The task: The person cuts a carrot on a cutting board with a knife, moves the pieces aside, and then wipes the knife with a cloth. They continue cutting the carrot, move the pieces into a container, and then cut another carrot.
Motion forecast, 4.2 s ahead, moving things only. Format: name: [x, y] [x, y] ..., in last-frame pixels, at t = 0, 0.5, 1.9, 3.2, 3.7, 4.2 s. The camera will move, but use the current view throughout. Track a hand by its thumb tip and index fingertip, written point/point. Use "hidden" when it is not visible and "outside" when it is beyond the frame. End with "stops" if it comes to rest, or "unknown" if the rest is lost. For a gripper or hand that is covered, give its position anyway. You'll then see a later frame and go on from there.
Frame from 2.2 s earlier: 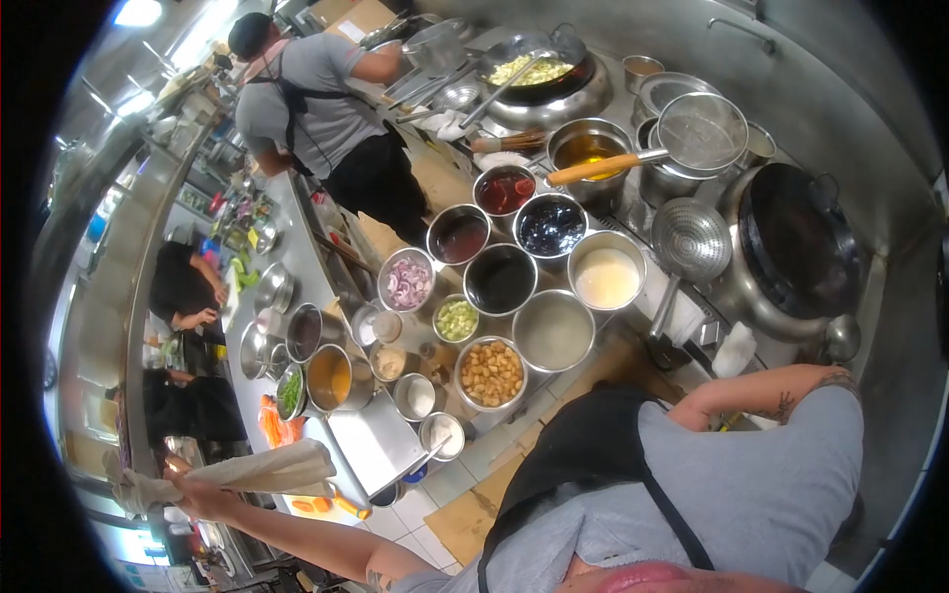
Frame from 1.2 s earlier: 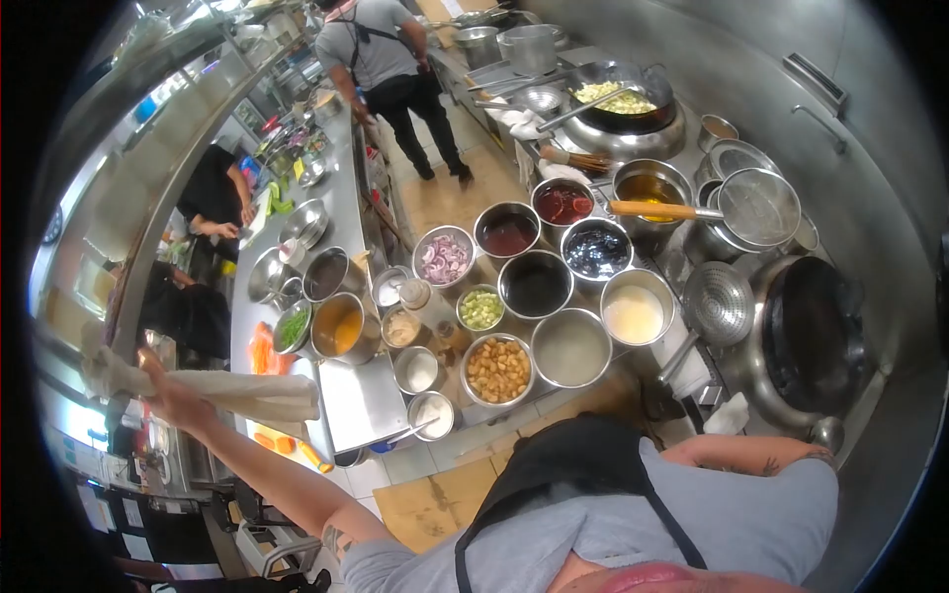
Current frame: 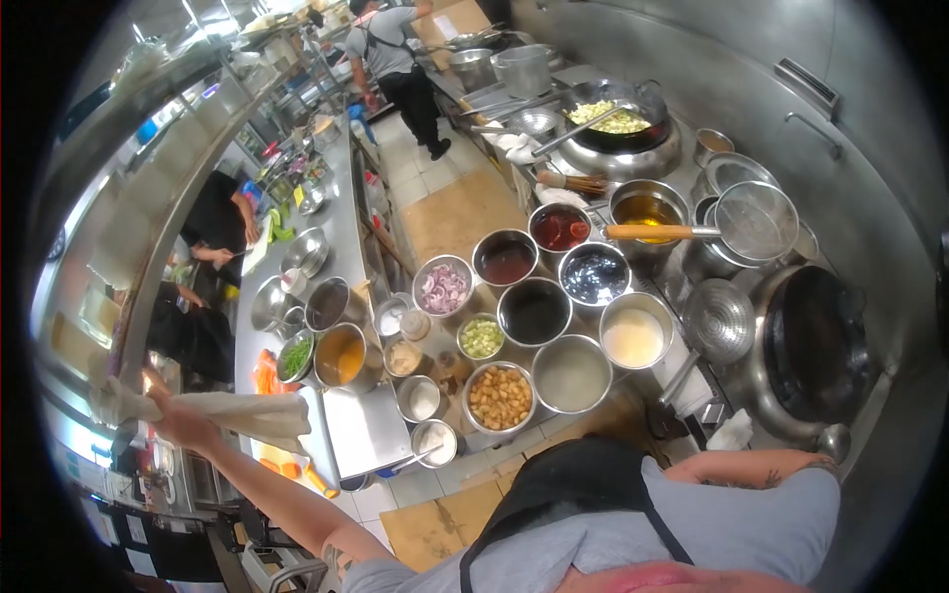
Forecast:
left hand: [149, 387]/[147, 387] [156, 389]/[146, 382] [158, 389]/[150, 383] [157, 393]/[159, 388] [182, 409]/[188, 393] [284, 458]/[288, 450]
right hand: [664, 515]/[645, 513] [660, 512]/[644, 510] [656, 528]/[635, 521] [646, 538]/[627, 536] outside/[537, 586] outside

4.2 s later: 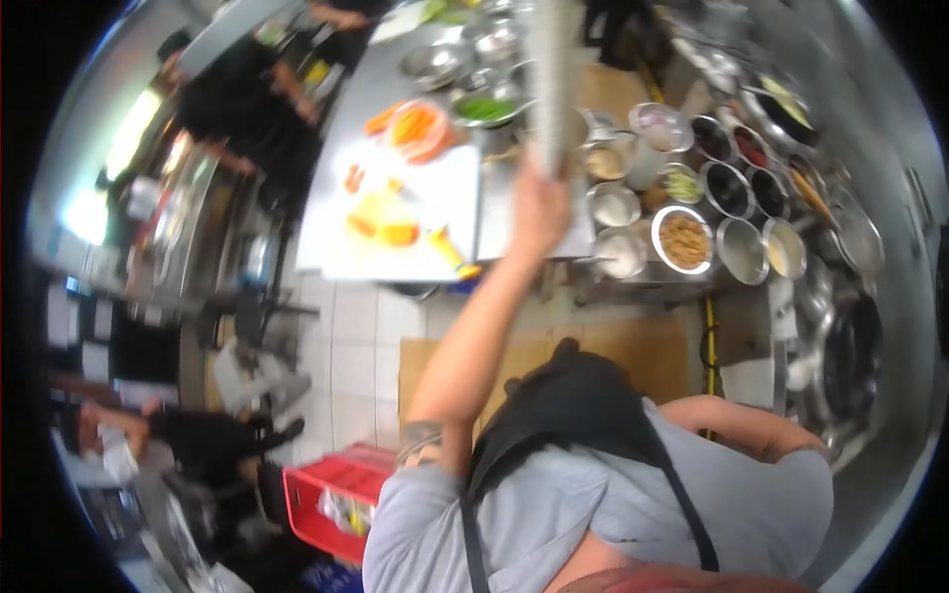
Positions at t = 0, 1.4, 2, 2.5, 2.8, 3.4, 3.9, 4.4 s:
chef's knife with yellow handle: [434, 237] [412, 254] [441, 240] [431, 242] [411, 235] [414, 239] [413, 232] [399, 231]
left hand: [561, 170]/[557, 166] [393, 253]/[385, 219] [393, 240]/[392, 221] [403, 239]/[405, 226] [405, 238]/[407, 225] [403, 237]/[406, 226] [400, 235]/[402, 226] [397, 238]/[399, 229]
right hand: [657, 457]/[637, 443] [433, 286]/[434, 275] [453, 275]/[466, 254] [453, 276]/[457, 267] [427, 262]/[432, 259] [431, 264]/[437, 264] [429, 258]/[433, 254] [417, 261]/[423, 258]

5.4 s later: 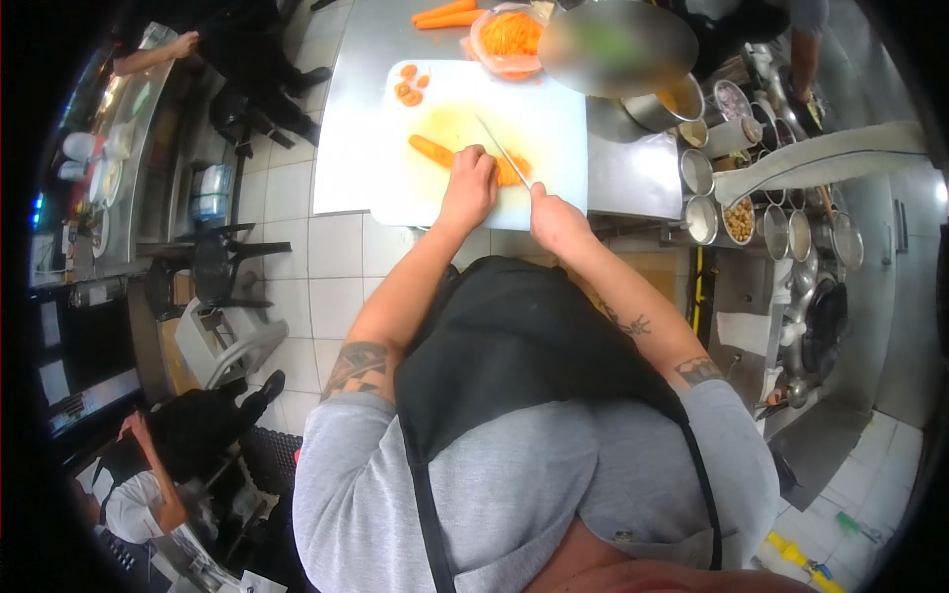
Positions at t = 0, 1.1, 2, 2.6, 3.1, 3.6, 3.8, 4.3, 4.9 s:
chef's knife with yellow handle: [517, 170] [514, 171] [498, 159] [499, 163] [494, 161] [493, 167] [489, 159] [488, 169] [480, 159]
left hand: [494, 171]/[494, 163] [494, 175]/[496, 166] [488, 176]/[491, 164] [481, 176]/[486, 168] [482, 174]/[487, 163] [481, 174]/[484, 161] [477, 176]/[483, 164] stops
right hand: [543, 211]/[544, 204] [538, 217]/[538, 206] [524, 203]/[527, 191] [523, 208]/[525, 195] [517, 206]/[519, 191] [517, 216]/[520, 199] [512, 209]/[516, 193] [512, 217]/[513, 201] [504, 207]/[506, 191]

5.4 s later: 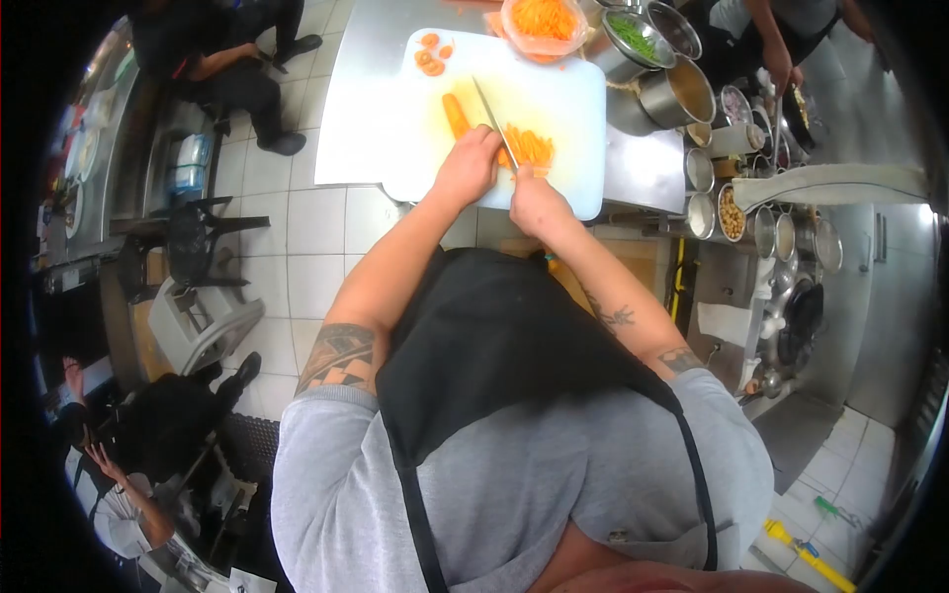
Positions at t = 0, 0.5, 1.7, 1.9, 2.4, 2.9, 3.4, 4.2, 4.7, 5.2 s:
chef's knife with yellow handle: [506, 144] [503, 143] [494, 143] [492, 146] [513, 152] [593, 189] [614, 165] [626, 184] [608, 163] [601, 156]
bunch of carrot slices and strips: [525, 148] [523, 147] [521, 147] [521, 148] [526, 146] [541, 138] [541, 143] [539, 143] [527, 142] [527, 142]
left hand: [492, 155]/[499, 144] [489, 154]/[493, 148] [479, 158]/[485, 148] [481, 155]/[485, 147] [489, 168]/[495, 138] [543, 172]/[532, 117] [546, 165]/[526, 111] [549, 154]/[542, 122] [530, 42]/[515, 44] [515, 30]/[499, 25]
right hand: [523, 191]/[528, 177] [524, 190]/[527, 177] [510, 198]/[514, 181] [506, 200]/[511, 184] [531, 195]/[542, 177] [606, 220]/[623, 194] [621, 206]/[626, 195] [623, 224]/[621, 216] [608, 202]/[611, 196] [603, 187]/[606, 184]

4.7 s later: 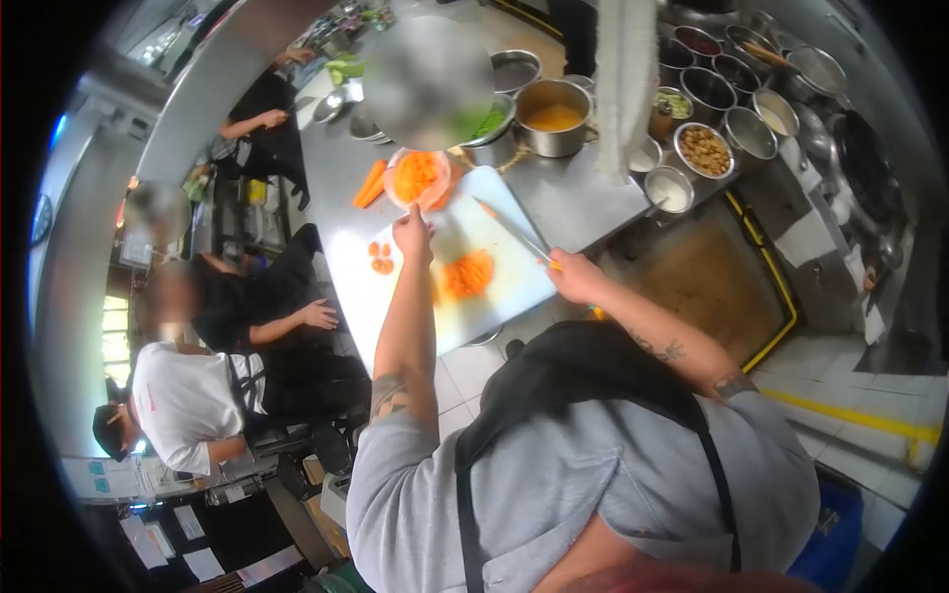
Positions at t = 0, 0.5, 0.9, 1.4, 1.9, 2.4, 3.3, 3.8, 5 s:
chef's knife with yellow handle: [526, 242] [521, 239] [507, 255] [517, 267] [524, 272] [539, 267] [492, 258] [499, 265] [461, 297]
bunch of carrot slices and strips: [467, 274] [467, 274] [470, 274] [470, 271] [472, 272] [472, 282] [462, 274] [467, 270] [435, 288]
left hand: [417, 204]/[415, 211] [404, 204]/[397, 207] [484, 295]/[441, 267] [508, 295]/[477, 253] [496, 291]/[456, 258] [489, 284]/[458, 252] [511, 295]/[479, 261] [481, 277]/[438, 262] [434, 273]/[433, 268]
right hand: [548, 271]/[553, 261] [539, 262]/[545, 255] [536, 278]/[537, 268] [556, 284]/[552, 271] [563, 286]/[564, 276] [574, 282]/[568, 253] [508, 260]/[505, 270] [533, 289]/[531, 275] [481, 326]/[480, 307]

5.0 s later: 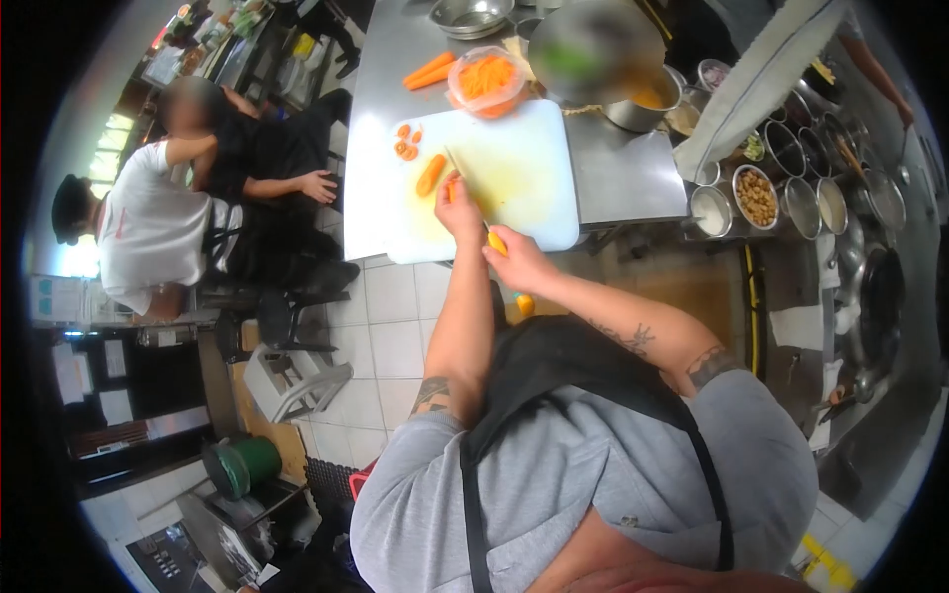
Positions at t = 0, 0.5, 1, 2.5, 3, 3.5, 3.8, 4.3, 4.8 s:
chef's knife with yellow handle: [477, 212] [473, 168] [461, 139] [559, 177] [568, 194] [531, 184] [557, 213] [504, 235] [509, 207]
bunch of carrot slices and strips: [454, 193] [454, 166] [469, 122] [483, 75] stops
left hand: [460, 178]/[461, 173] [435, 159]/[444, 149] [449, 113]/[466, 103] [467, 36]/[467, 33] [514, 91]/[506, 87] [467, 213]/[465, 184] [477, 244]/[455, 212] [492, 240]/[462, 209] [477, 199]/[445, 168]
right hand: [486, 249]/[492, 230] [490, 219]/[493, 188] [487, 203]/[488, 170] [563, 226]/[574, 212] [575, 232]/[583, 225] [555, 223]/[556, 205] [579, 246]/[576, 226] [531, 258]/[523, 238] [540, 225]/[532, 210]

